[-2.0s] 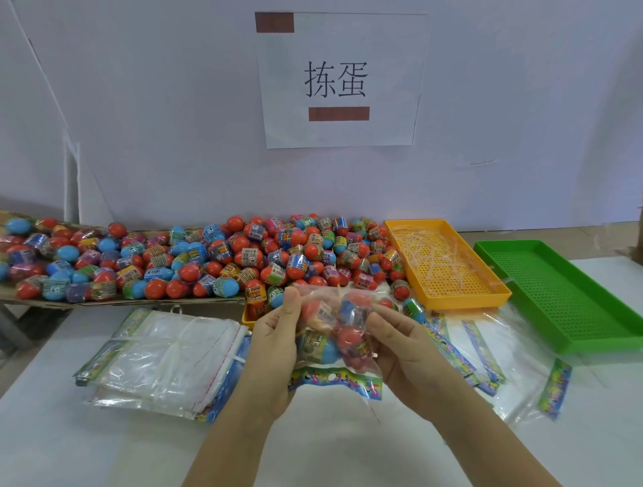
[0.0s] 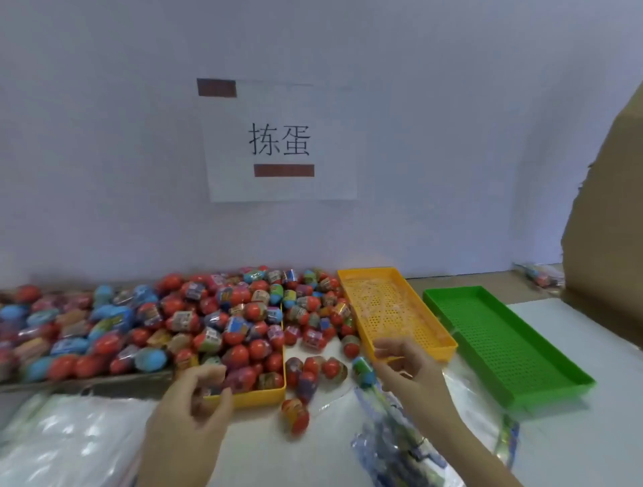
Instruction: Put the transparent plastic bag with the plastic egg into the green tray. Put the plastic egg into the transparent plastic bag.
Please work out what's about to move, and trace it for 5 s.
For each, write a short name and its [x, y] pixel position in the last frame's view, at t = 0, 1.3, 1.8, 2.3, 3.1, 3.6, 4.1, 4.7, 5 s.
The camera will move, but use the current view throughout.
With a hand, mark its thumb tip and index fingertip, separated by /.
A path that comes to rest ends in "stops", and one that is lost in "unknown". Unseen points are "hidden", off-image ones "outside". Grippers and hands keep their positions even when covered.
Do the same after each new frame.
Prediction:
transparent plastic bag with colorful header: hidden [271, 427] [201, 409] [217, 417] [223, 418] [223, 418] [221, 414] [240, 414] [242, 419]
red plastic egg with orange label: [294, 416] [294, 416] [290, 413] [264, 325] [241, 362] [261, 347] [248, 361] [259, 364] [260, 367]
left hand: [228, 391]/[233, 375] [241, 396]/[264, 379] [206, 381]/[215, 374] [232, 391]/[235, 378] [236, 389]/[236, 358] [236, 389]/[236, 358] [242, 400]/[233, 358] [268, 405]/[254, 376] [250, 397]/[236, 369]
right hand: [371, 367]/[370, 354] [303, 366]/[293, 361] [283, 409]/[278, 394] [263, 337]/[266, 314] [240, 368]/[235, 342] [250, 378]/[254, 338] [239, 393]/[239, 347] [246, 394]/[243, 356] [261, 390]/[245, 369]

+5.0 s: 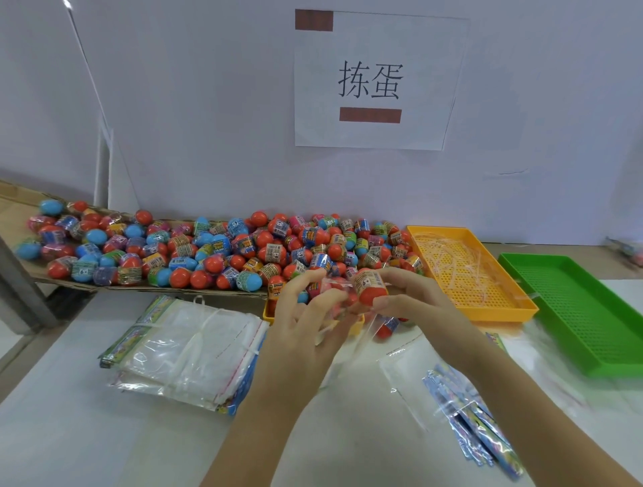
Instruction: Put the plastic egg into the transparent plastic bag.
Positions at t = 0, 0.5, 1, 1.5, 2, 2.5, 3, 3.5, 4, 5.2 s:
transparent plastic bag with colorful header: [352, 329] [365, 327] [370, 345] [362, 345] [357, 332] [353, 356] [356, 353] [331, 305] [331, 287] [329, 305]
red plastic egg with orange label: [370, 288] [372, 304] [357, 302] [356, 294] [353, 295] [347, 312] [346, 338] [335, 320] [321, 295] [324, 332]
left hand: [356, 314]/[344, 289] [362, 324]/[360, 316] [352, 325]/[356, 314] [358, 324]/[344, 284] [351, 320]/[354, 316] [334, 294]/[343, 292] [330, 294]/[346, 291] [316, 291]/[321, 276] [335, 302]/[330, 284] [337, 314]/[329, 293]
right hand: [373, 306]/[354, 289] [375, 301]/[361, 316] [355, 294]/[356, 324] [349, 312]/[350, 327] [349, 277]/[351, 308] [346, 263]/[359, 308] [336, 306]/[329, 296] [341, 323]/[341, 316] [337, 309]/[334, 289] [396, 299]/[395, 285]

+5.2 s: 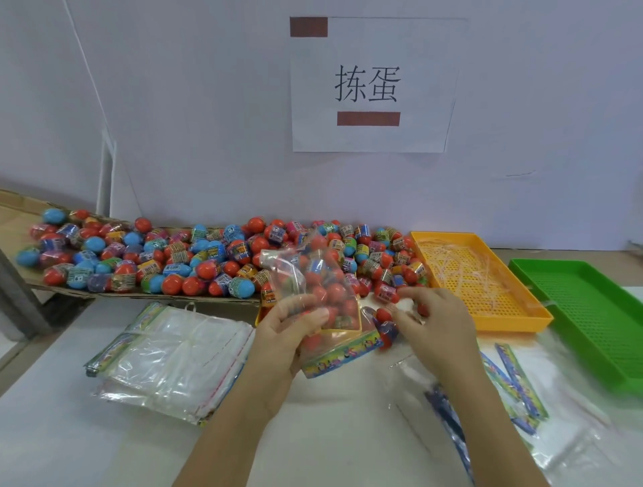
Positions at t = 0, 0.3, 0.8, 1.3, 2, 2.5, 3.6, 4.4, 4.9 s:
transparent plastic bag with colorful header: [320, 311] [318, 307] [329, 295] [359, 319] [359, 319] [358, 317] [362, 307] [303, 297] [310, 305]
red plastic egg with orange label: [313, 339] [305, 320] [309, 327] [337, 350] [336, 350] [335, 347] [332, 338] [307, 333] [312, 344]
red plastic egg with dark blue label: [387, 334] [388, 332] [402, 281] [380, 286] [380, 288] [364, 327] [372, 344] [340, 328] [343, 326]
left hand: [327, 320]/[322, 299] [333, 321]/[318, 292] [343, 330]/[328, 299] [360, 354]/[357, 311] [364, 357]/[357, 315] [374, 352]/[359, 301] [367, 344]/[355, 311] [336, 322]/[337, 300] [328, 314]/[331, 287]
right hand: [395, 306]/[394, 291] [369, 325]/[381, 325] [389, 289]/[419, 264] [388, 304]/[391, 269] [397, 285]/[406, 271] [397, 288]/[375, 291] [353, 305]/[353, 305] [399, 279]/[390, 266] [365, 322]/[375, 302]

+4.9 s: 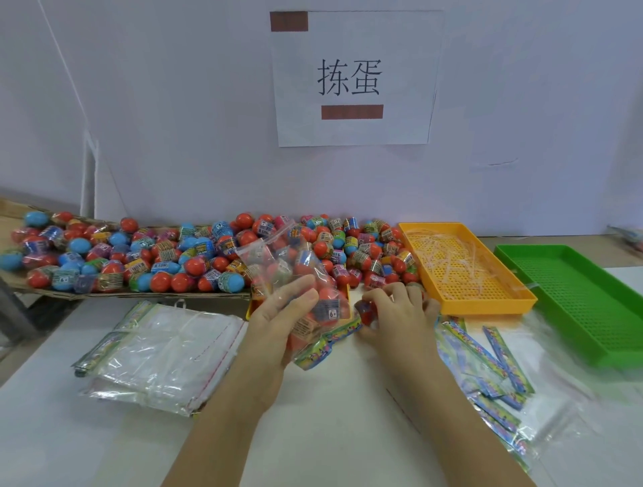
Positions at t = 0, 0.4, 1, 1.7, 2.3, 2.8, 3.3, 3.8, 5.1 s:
transparent plastic bag with colorful header: [298, 293] [329, 293] [328, 312] [312, 301] [296, 303] [322, 308] [332, 312] [338, 307] [336, 315]
red plastic egg with dark blue label: [330, 307] hidden hidden [338, 324] [304, 322] [334, 333] hidden hidden [352, 344]
red plastic egg with blue and white label: [367, 311] [382, 259] [339, 297] [310, 298] [288, 298] [304, 311] [326, 326] [327, 324] [325, 318]
red plastic egg with green label: [387, 315] [387, 315] [387, 315] [387, 315] [385, 312] [386, 261] [353, 281] [362, 299] [351, 305]
left hand: [316, 300]/[320, 275] [351, 319]/[340, 288] [355, 328]/[338, 296] [333, 307]/[323, 287] [294, 289]/[301, 278] [331, 312]/[321, 288] [356, 331]/[340, 292] [350, 330]/[330, 284] [355, 328]/[334, 296]
right hand: [355, 311]/[365, 292] [382, 277]/[398, 247] [357, 285]/[340, 271] [419, 267]/[414, 240] [377, 310]/[380, 294] [375, 268]/[384, 244] [348, 289]/[356, 263] [361, 307]/[341, 290] [342, 301]/[339, 277]

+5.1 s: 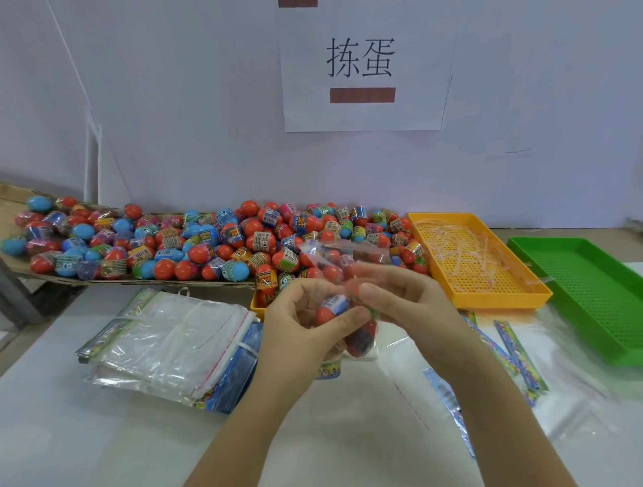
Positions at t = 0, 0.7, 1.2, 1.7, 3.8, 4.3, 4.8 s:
transparent plastic bag with colorful header: [344, 306] [342, 312] [342, 340] [345, 346] [343, 359] [319, 325] [316, 329]
red plastic egg with orange label: hidden [325, 348] [327, 378] hidden hidden [300, 355] [299, 358]
red plastic egg with dark blue label: [360, 337] [363, 343] [353, 377] [342, 383] [335, 392] [337, 345] [335, 351]
red plastic egg with blue and white label: [333, 309] [328, 311] [336, 343] [339, 348] hidden [304, 318] [304, 321]
red plastic egg with green label: [360, 297] [363, 308] [361, 341] [360, 347] [347, 354] [333, 306] [333, 310]
thin clear adhesive backing strip: hidden hidden hidden hidden [357, 288] [511, 256] [475, 264]
left hand: [364, 320]/[341, 287] [320, 281]/[328, 264] [329, 285]/[347, 273] [341, 298]/[345, 267] [334, 314]/[343, 294] [281, 270]/[287, 250] [283, 269]/[290, 252]
right hand: [351, 292]/[347, 267] [362, 277]/[350, 264] [355, 280]/[354, 255] [341, 288]/[331, 272] [364, 284]/[361, 287] [533, 249]/[529, 245] [500, 261]/[474, 266]

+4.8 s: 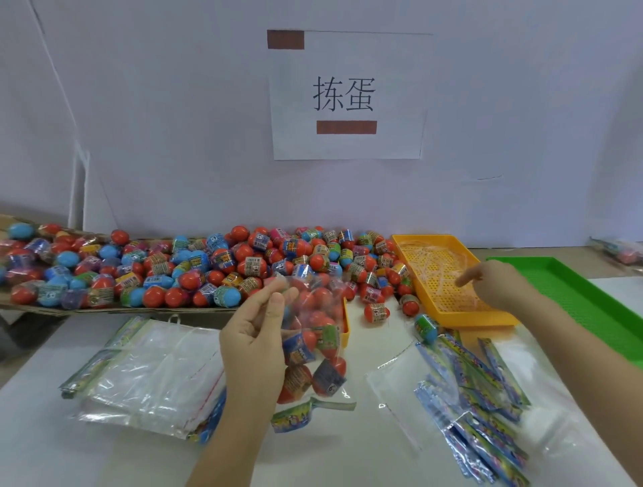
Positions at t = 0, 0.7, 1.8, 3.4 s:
transparent plastic bag with colorful header: [309, 353] [314, 360] [326, 366] [343, 352]
red plastic egg with orange label: [293, 384] [295, 388] [308, 396] [323, 375]
red plastic egg with dark blue label: [329, 376] [332, 383] [345, 392] [364, 365]
red plastic egg with blue and white label: [298, 346] [301, 352] [315, 359] [322, 337]
red plastic egg with green label: [325, 334] [330, 342] [344, 350] [355, 322]
thin clear adhesive backing strip: [457, 284] [481, 300] hidden hidden
left hand: [276, 295]/[284, 278] [281, 298]/[288, 280] [296, 302]/[305, 287] [319, 323]/[324, 298]
right hand: [480, 281]/[456, 286] [489, 316]/[480, 308] [386, 322]/[389, 290] [357, 314]/[346, 296]

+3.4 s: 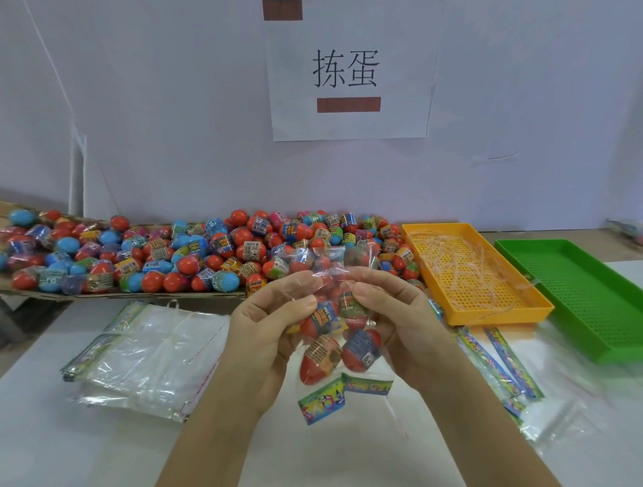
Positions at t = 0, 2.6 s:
transparent plastic bag with colorful header: [340, 336] [366, 359]
red plastic egg with orange label: [320, 359] [345, 380]
red plastic egg with dark blue label: [362, 349] [394, 369]
red plastic egg with blue and white label: [318, 320] [342, 329]
red plastic egg with green label: [353, 305] [383, 319]
left hand: [315, 306]/[320, 281] [321, 336]/[330, 326]
right hand: [354, 297]/[344, 278] [433, 295]/[399, 315]

